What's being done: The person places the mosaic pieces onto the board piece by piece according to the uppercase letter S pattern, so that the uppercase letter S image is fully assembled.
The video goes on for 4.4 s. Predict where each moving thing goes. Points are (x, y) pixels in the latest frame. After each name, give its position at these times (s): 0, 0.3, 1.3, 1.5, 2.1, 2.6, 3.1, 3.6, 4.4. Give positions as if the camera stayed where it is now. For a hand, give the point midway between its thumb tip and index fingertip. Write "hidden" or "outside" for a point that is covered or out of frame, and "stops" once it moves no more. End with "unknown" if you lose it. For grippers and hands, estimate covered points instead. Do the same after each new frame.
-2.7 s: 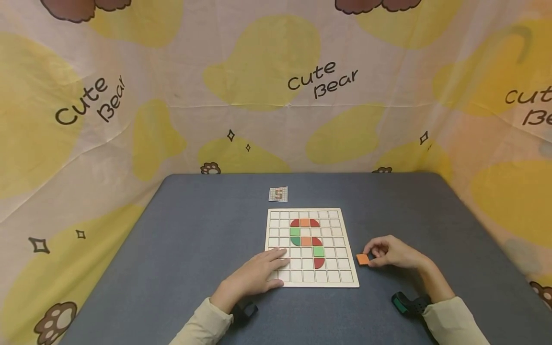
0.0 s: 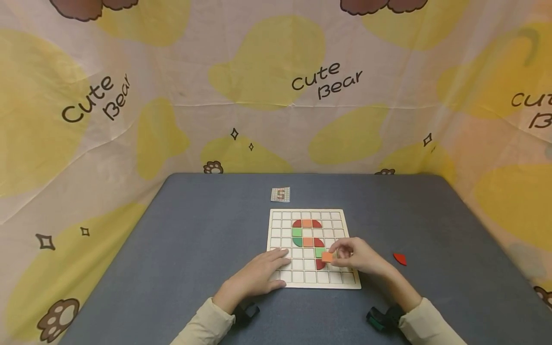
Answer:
orange square mosaic tile: (328, 257) (322, 259) (311, 262) stops
right hand: (328, 261) (324, 262) (312, 266) (311, 266) (310, 266) (311, 267) (312, 265) (319, 265) (342, 258)

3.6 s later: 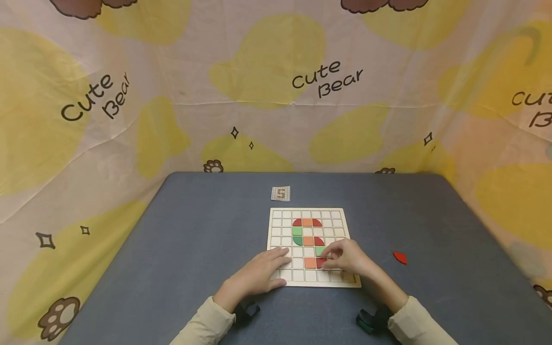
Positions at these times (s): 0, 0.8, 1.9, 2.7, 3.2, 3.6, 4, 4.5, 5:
red quarter-circle mosaic tile: (400, 258) (400, 258) hidden (400, 256) (400, 256) (400, 255) (393, 250) (383, 248) (375, 248)
right hand: (319, 264) (342, 257) (379, 250) (402, 257) (403, 259) (402, 259) (395, 253) (385, 252) (377, 252)

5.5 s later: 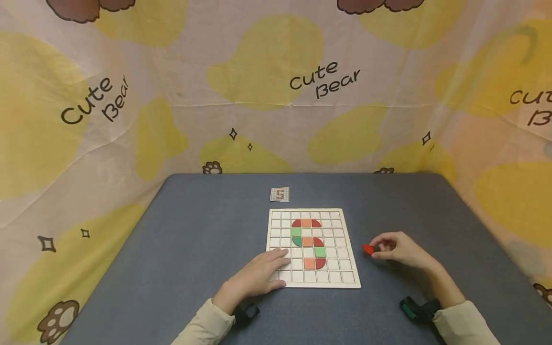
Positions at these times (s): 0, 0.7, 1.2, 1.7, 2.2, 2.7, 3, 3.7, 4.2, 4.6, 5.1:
red quarter-circle mosaic tile: (368, 250) (352, 250) (341, 252) (331, 252) (324, 253) (315, 257) (311, 258) (304, 261) (299, 263) stops
right hand: (370, 254) (353, 254) (342, 256) (332, 257) (325, 258) (315, 262) (310, 262) (303, 265) (299, 265) stops

